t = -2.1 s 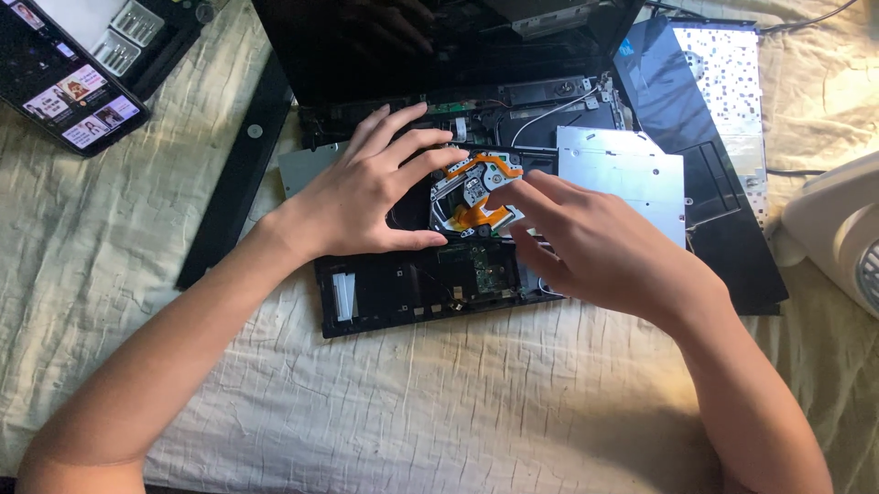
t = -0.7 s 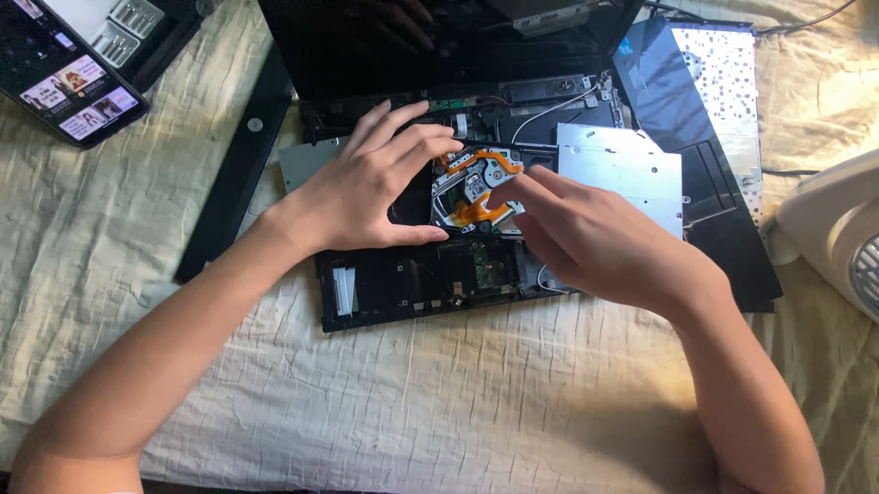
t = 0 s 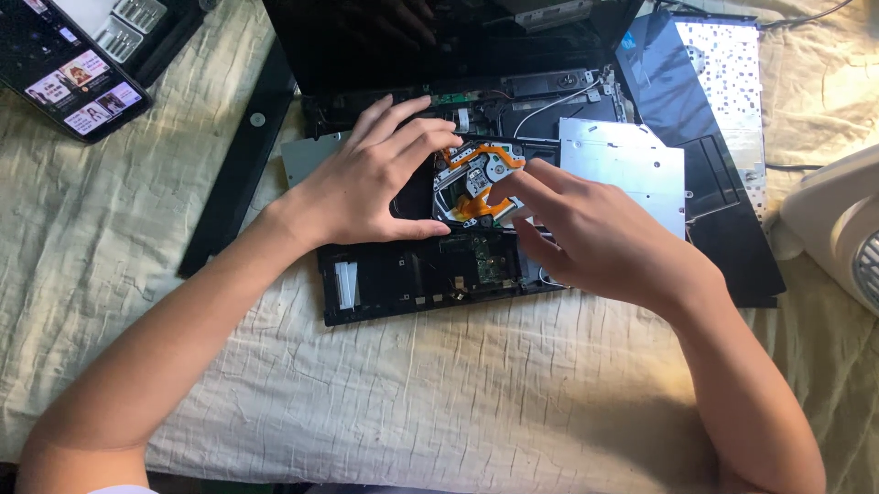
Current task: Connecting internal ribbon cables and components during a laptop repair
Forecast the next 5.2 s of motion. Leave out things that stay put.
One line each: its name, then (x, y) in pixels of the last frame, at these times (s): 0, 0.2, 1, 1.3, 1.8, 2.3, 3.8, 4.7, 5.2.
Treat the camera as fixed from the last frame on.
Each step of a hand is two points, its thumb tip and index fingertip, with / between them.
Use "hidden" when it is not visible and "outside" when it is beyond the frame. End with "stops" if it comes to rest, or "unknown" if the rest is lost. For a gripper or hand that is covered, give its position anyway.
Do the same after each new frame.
small silver screwdriver: hidden hidden hidden hidden hidden (573, 157) (523, 158) stops
left hand: (446, 236)/(458, 143) (446, 235)/(457, 142) (443, 230)/(472, 173) (445, 230)/(472, 173) (447, 229)/(479, 177) (444, 231)/(474, 178) (445, 232)/(470, 179) (447, 236)/(452, 145) (446, 237)/(450, 146)
right hand: (519, 226)/(494, 201) (511, 219)/(509, 215) (540, 228)/(523, 201) (527, 243)/(525, 222) (527, 241)/(517, 215) (535, 174)/(558, 179) (498, 162)/(513, 156) (501, 163)/(509, 158) (506, 159)/(514, 158)

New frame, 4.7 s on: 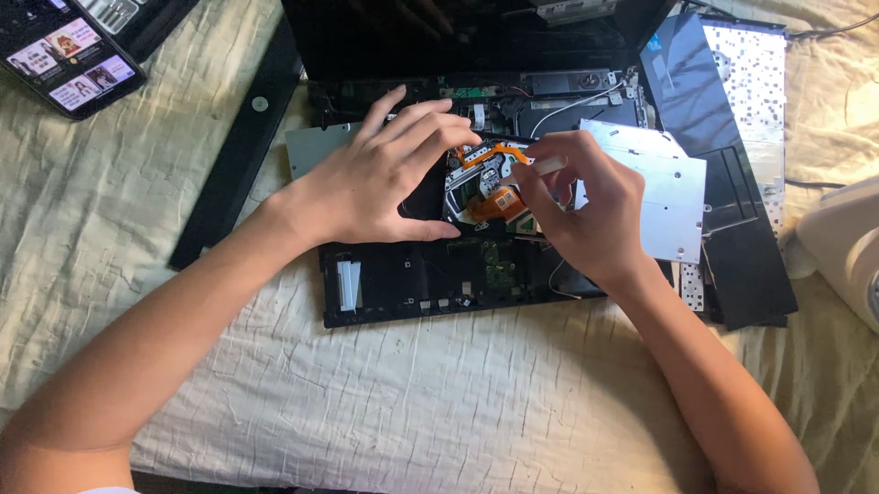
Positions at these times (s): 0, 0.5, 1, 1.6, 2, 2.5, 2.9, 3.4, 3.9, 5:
right hand: (523, 165)/(533, 161) (529, 162)/(538, 161) (512, 162)/(509, 142) (502, 160)/(511, 146) (479, 136)/(492, 137) (505, 157)/(502, 141) (512, 162)/(502, 137) (512, 166)/(499, 142) (503, 164)/(501, 142) (518, 169)/(501, 146)

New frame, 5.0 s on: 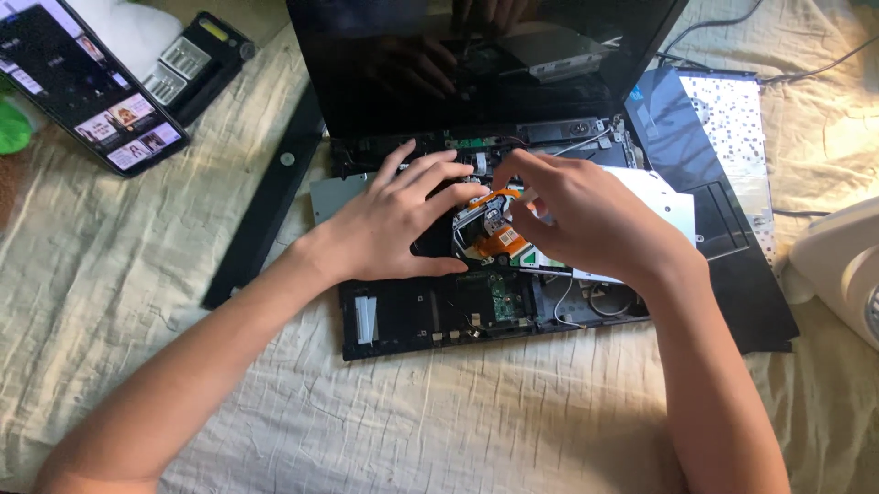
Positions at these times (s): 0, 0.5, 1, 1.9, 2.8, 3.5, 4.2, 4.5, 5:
small silver screwdriver: (533, 207) hidden hidden hidden (524, 186) (520, 186) (522, 190) hidden hidden
right hand: (515, 211)/(499, 191) (507, 182)/(510, 175) (499, 179)/(502, 169) (505, 180)/(507, 182) (508, 192)/(496, 169) (510, 200)/(493, 173) (507, 206)/(492, 177) (498, 190)/(502, 194) (495, 195)/(494, 174)

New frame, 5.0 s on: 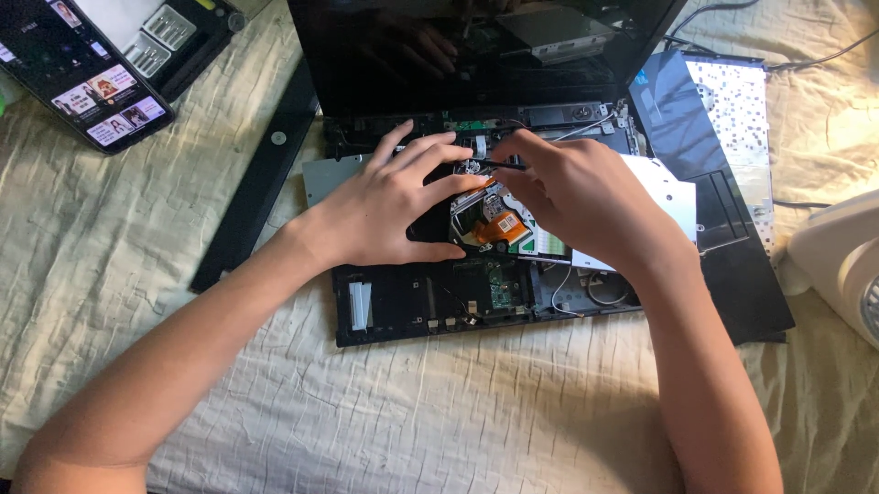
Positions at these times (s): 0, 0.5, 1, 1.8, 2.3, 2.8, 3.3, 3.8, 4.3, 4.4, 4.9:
small silver screwdriver: hidden hidden (522, 174) hidden hidden hidden hidden hidden hidden hidden (527, 209)
right hand: (497, 179)/(497, 157) (500, 177)/(497, 150) (509, 186)/(490, 149) (485, 184)/(493, 165) (501, 189)/(487, 158) (500, 190)/(497, 170) (501, 185)/(504, 181) (503, 190)/(495, 171) (504, 204)/(497, 179) stops

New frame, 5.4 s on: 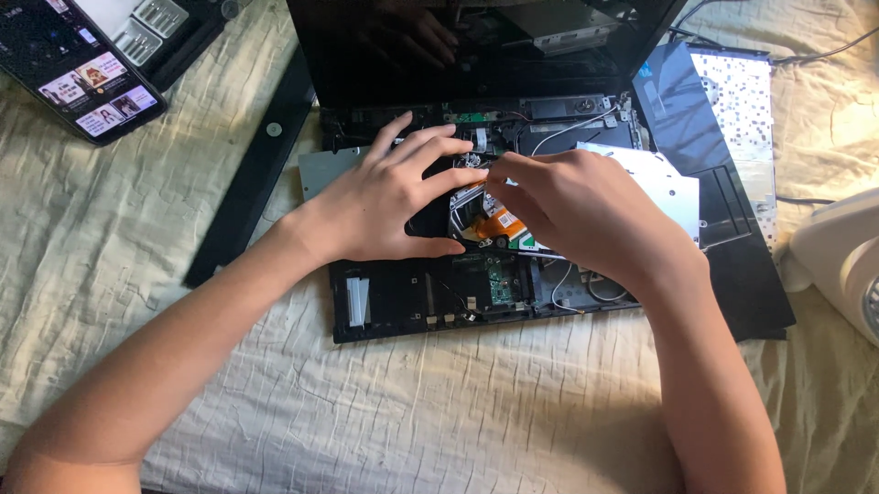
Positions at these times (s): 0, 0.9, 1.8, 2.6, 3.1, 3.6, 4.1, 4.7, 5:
small silver screwdriver: (527, 204) (527, 207) hidden hidden (553, 165) (533, 171) (531, 173) stops
right hand: (496, 193)/(507, 197) (507, 200)/(489, 181) (502, 197)/(489, 183) (502, 200)/(485, 179) (527, 164)/(523, 156) (505, 158)/(506, 161) (509, 163)/(504, 147) (502, 161)/(508, 158) (503, 165)/(497, 147)

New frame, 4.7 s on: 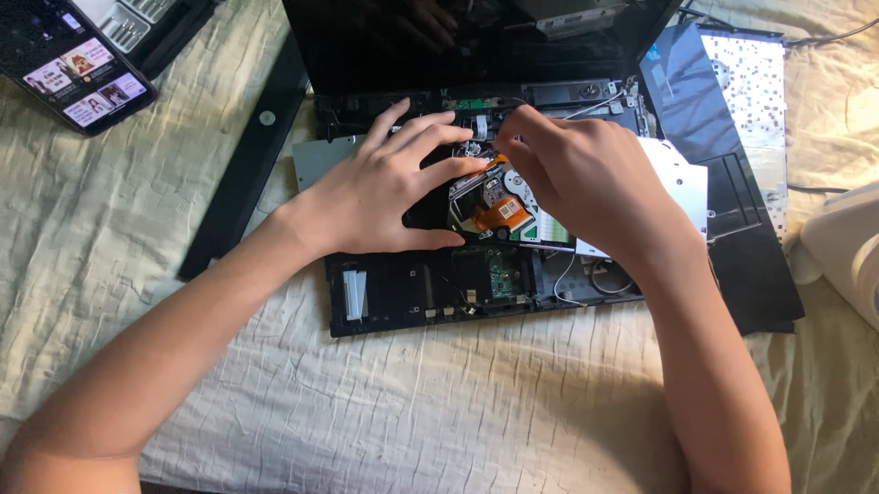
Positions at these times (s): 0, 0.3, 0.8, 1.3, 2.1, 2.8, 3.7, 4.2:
right hand: (505, 150)/(511, 146) (506, 153)/(499, 135) (500, 150)/(512, 148) (504, 161)/(499, 140) (514, 167)/(513, 149) (495, 172)/(506, 161) (504, 176)/(514, 165) (509, 172)/(497, 148)

